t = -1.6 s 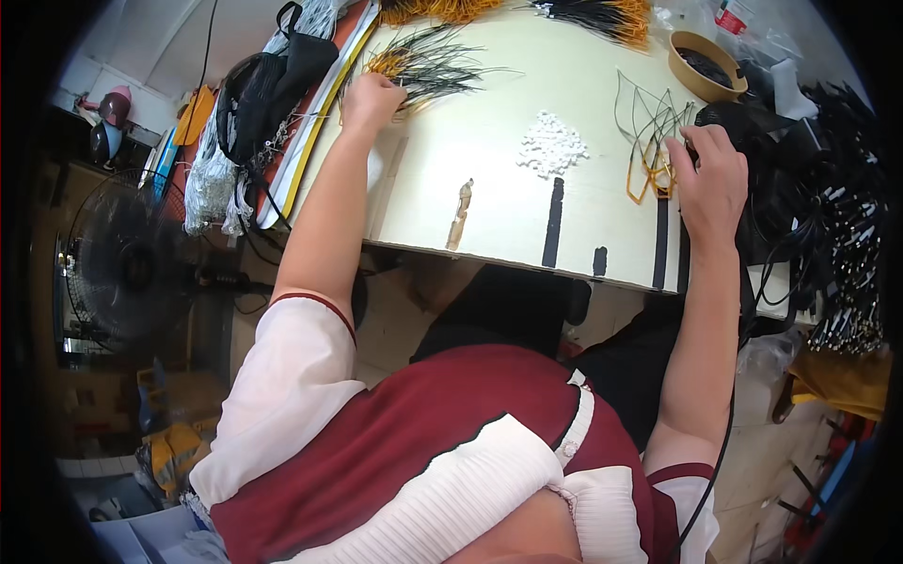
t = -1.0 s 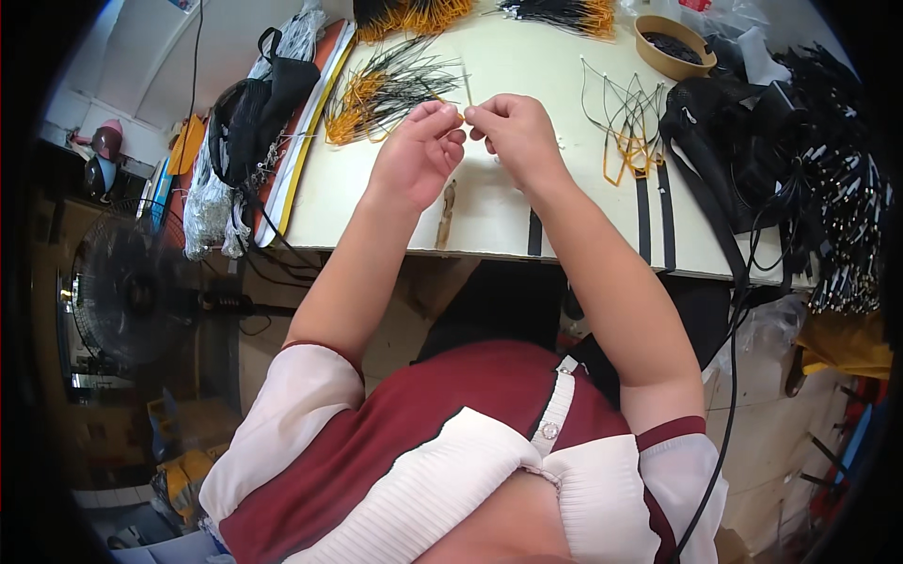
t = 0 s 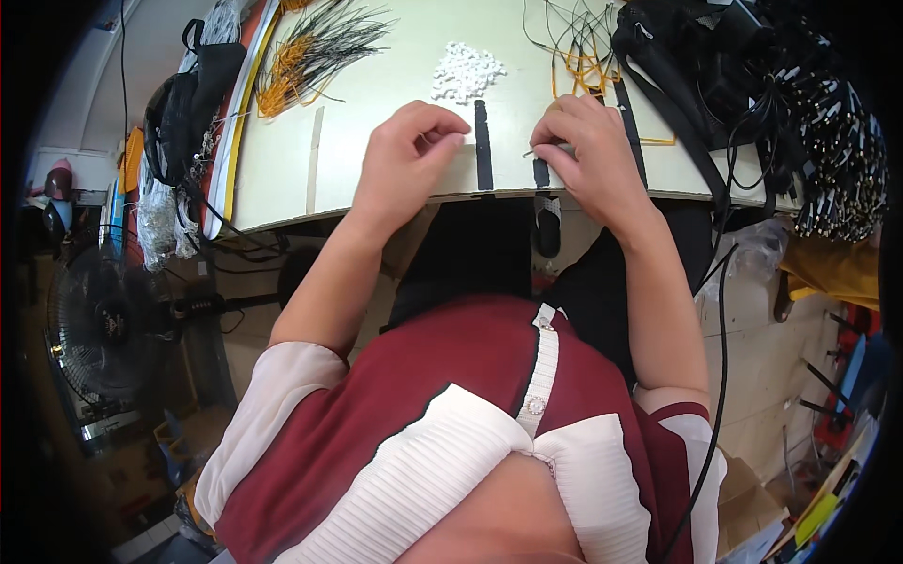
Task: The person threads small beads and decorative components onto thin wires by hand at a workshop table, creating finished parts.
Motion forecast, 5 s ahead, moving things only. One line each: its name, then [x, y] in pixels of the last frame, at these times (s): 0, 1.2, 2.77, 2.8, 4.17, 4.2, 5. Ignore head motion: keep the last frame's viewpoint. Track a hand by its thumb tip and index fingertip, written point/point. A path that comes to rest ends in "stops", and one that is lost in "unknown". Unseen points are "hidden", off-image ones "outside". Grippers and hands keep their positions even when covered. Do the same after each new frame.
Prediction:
thin black wire with orange middle: [666, 142] [662, 141] [671, 141] [671, 141] [670, 143] [671, 143] [646, 175]
left hand: [458, 139]/[462, 131] [510, 118]/[512, 112] [515, 112]/[520, 101] [516, 113]/[522, 100] [522, 117]/[525, 113] [523, 118]/[525, 114] [500, 138]/[500, 133]
right hand: [546, 149]/[546, 140] [537, 118]/[540, 116] [555, 121]/[562, 121] [556, 121]/[562, 121] [550, 125]/[554, 124] [551, 126]/[554, 124] [667, 148]/[670, 141]

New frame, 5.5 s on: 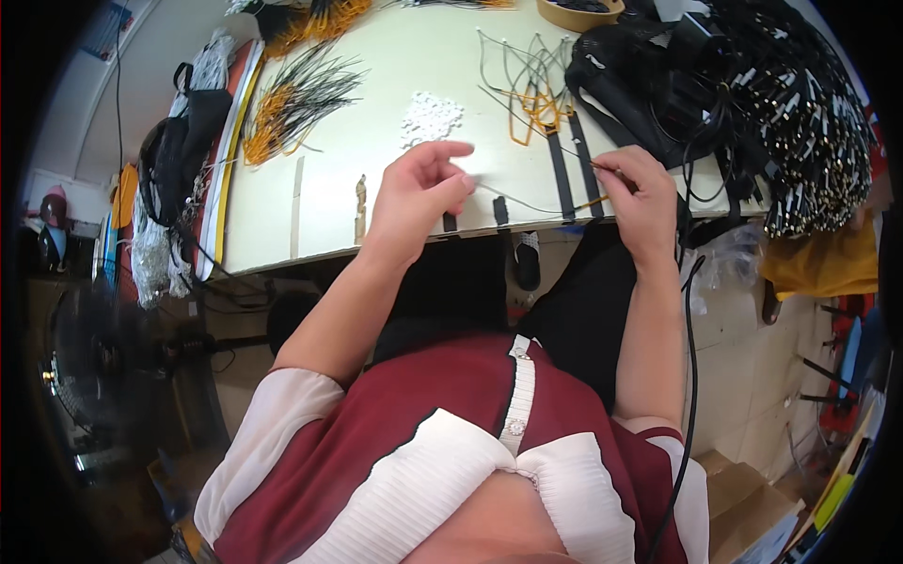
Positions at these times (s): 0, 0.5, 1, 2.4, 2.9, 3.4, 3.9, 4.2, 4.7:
thin black wire with orange middle: [598, 202] [596, 206] [563, 201] [622, 210] [627, 212] [627, 203] [628, 216] stops
left hand: [470, 181]/[472, 159] [475, 145]/[484, 126] [472, 153]/[477, 144] [477, 168]/[480, 158] [479, 170]/[481, 159] [480, 172]/[483, 168] stops
right hand: [605, 170]/[604, 162] [603, 180]/[599, 172] [571, 166]/[571, 145] [509, 167]/[510, 170] [519, 165]/[510, 156] [513, 163]/[509, 161] [510, 167]/[517, 174] stops

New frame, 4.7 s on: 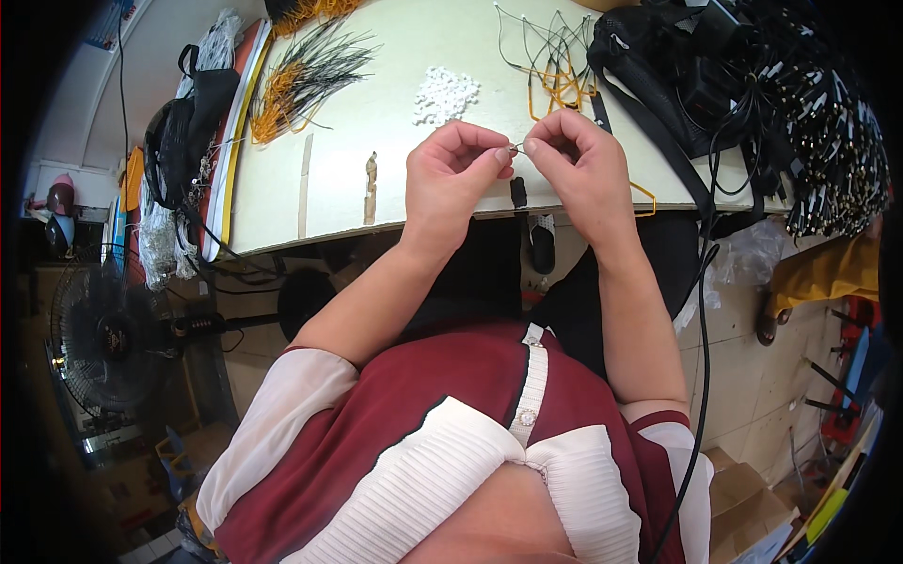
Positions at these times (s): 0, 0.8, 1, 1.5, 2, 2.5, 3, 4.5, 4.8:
thin black wire with orange middle: [655, 203] [656, 202] [657, 203] [656, 203] [656, 202] [657, 203] [657, 200] [558, 99] [558, 99]
left hand: [504, 153]/[502, 142] [506, 152]/[504, 144] [508, 154]/[508, 147] [506, 151]/[505, 145] [509, 150]/[508, 143] [509, 150]/[510, 140] [512, 150]/[511, 145] [265, 75]/[263, 84] [245, 71]/[249, 75]
right hand: [530, 144]/[537, 151] [528, 149]/[536, 158] [532, 151]/[538, 157] [529, 151]/[536, 155] [528, 151]/[534, 157] [531, 147]/[536, 152] [529, 149]/[533, 155] [580, 72]/[581, 62] [573, 74]/[575, 63]

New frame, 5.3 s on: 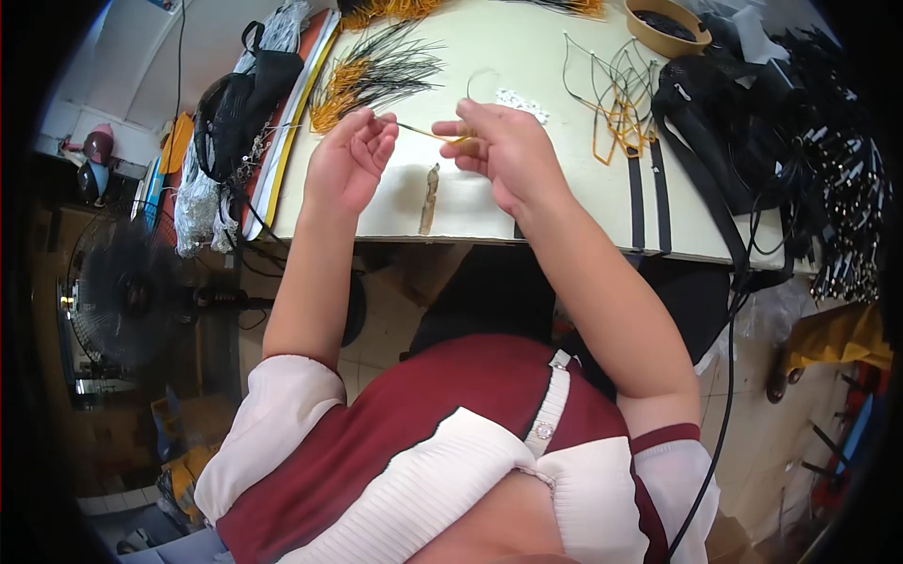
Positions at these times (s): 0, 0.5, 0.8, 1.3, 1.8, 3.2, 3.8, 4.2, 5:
thin black wire with orange middle: [454, 138] [662, 217] [698, 240] stops
left hand: [360, 111]/[373, 115] [518, 185]/[519, 182] [558, 196]/[557, 194] [544, 195]/[544, 192] [537, 169]/[541, 165] [545, 183]/[550, 173] [542, 178]/[546, 170] [548, 181]/[549, 172] [553, 191]/[552, 187]
right hand: [462, 105]/[450, 113] [668, 167]/[668, 142] [574, 205]/[575, 187] [570, 199]/[570, 196] [573, 199]/[578, 201] [573, 197]/[582, 199] [576, 197]/[584, 199] [575, 196]/[581, 200] [570, 201]/[576, 204]

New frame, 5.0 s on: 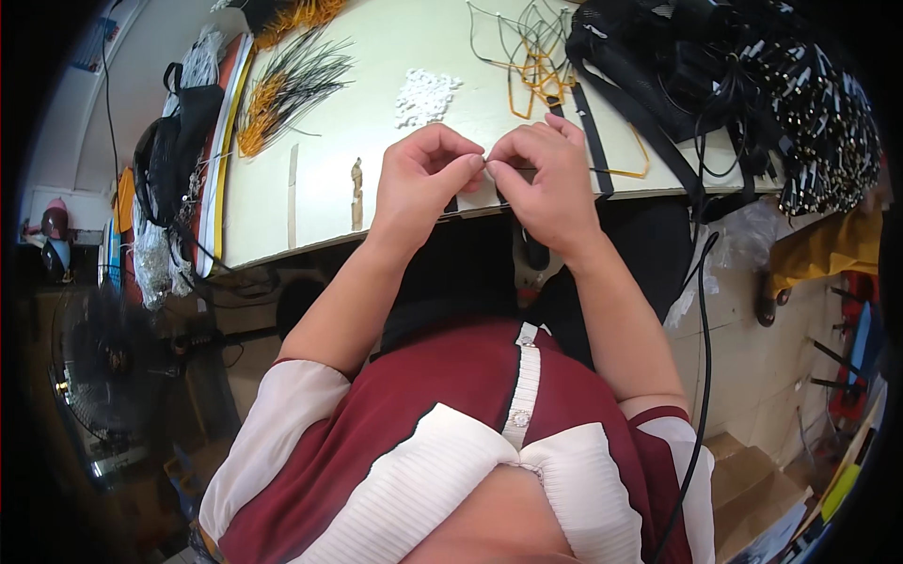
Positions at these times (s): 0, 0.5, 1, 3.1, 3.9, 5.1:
thin black wire with orange middle: [645, 175] [623, 178] [605, 198] [636, 201] [637, 192] [637, 209]
left hand: [477, 158]/[476, 154] [478, 161]/[476, 159] [490, 136]/[497, 118] [475, 150]/[476, 148] [477, 150]/[477, 151] [487, 155]/[486, 152]
right hand: [497, 164]/[503, 165] [628, 112]/[630, 104] [602, 134]/[600, 128] [520, 153]/[526, 150] [515, 159]/[518, 163] [513, 161]/[520, 158]

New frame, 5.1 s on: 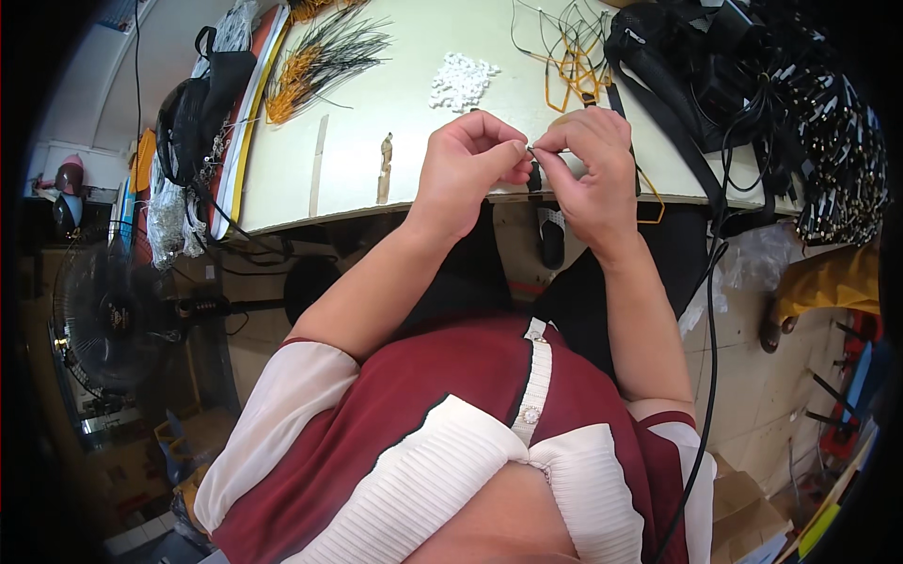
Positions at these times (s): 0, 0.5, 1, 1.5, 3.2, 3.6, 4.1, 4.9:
thin black wire with orange middle: [662, 213] [592, 202] [598, 92] hidden hidden hidden hidden hidden
thin black wire with orange middle: hidden hidden hidden [280, 55] [283, 27] hidden hidden [666, 148]
small white bead: [526, 147] [464, 97] hidden hidden hidden hidden hidden hidden
left hand: [519, 143]/[518, 140] [436, 87]/[439, 82] [289, 64]/[282, 70] [268, 37]/[270, 41] outside outside outside [532, 137]/[526, 149]
right hand: [545, 152]/[552, 150] [593, 154]/[591, 144] [614, 54]/[623, 49] [598, 103]/[604, 76] [598, 97]/[600, 73] [596, 95]/[596, 74] outside [586, 145]/[585, 132]

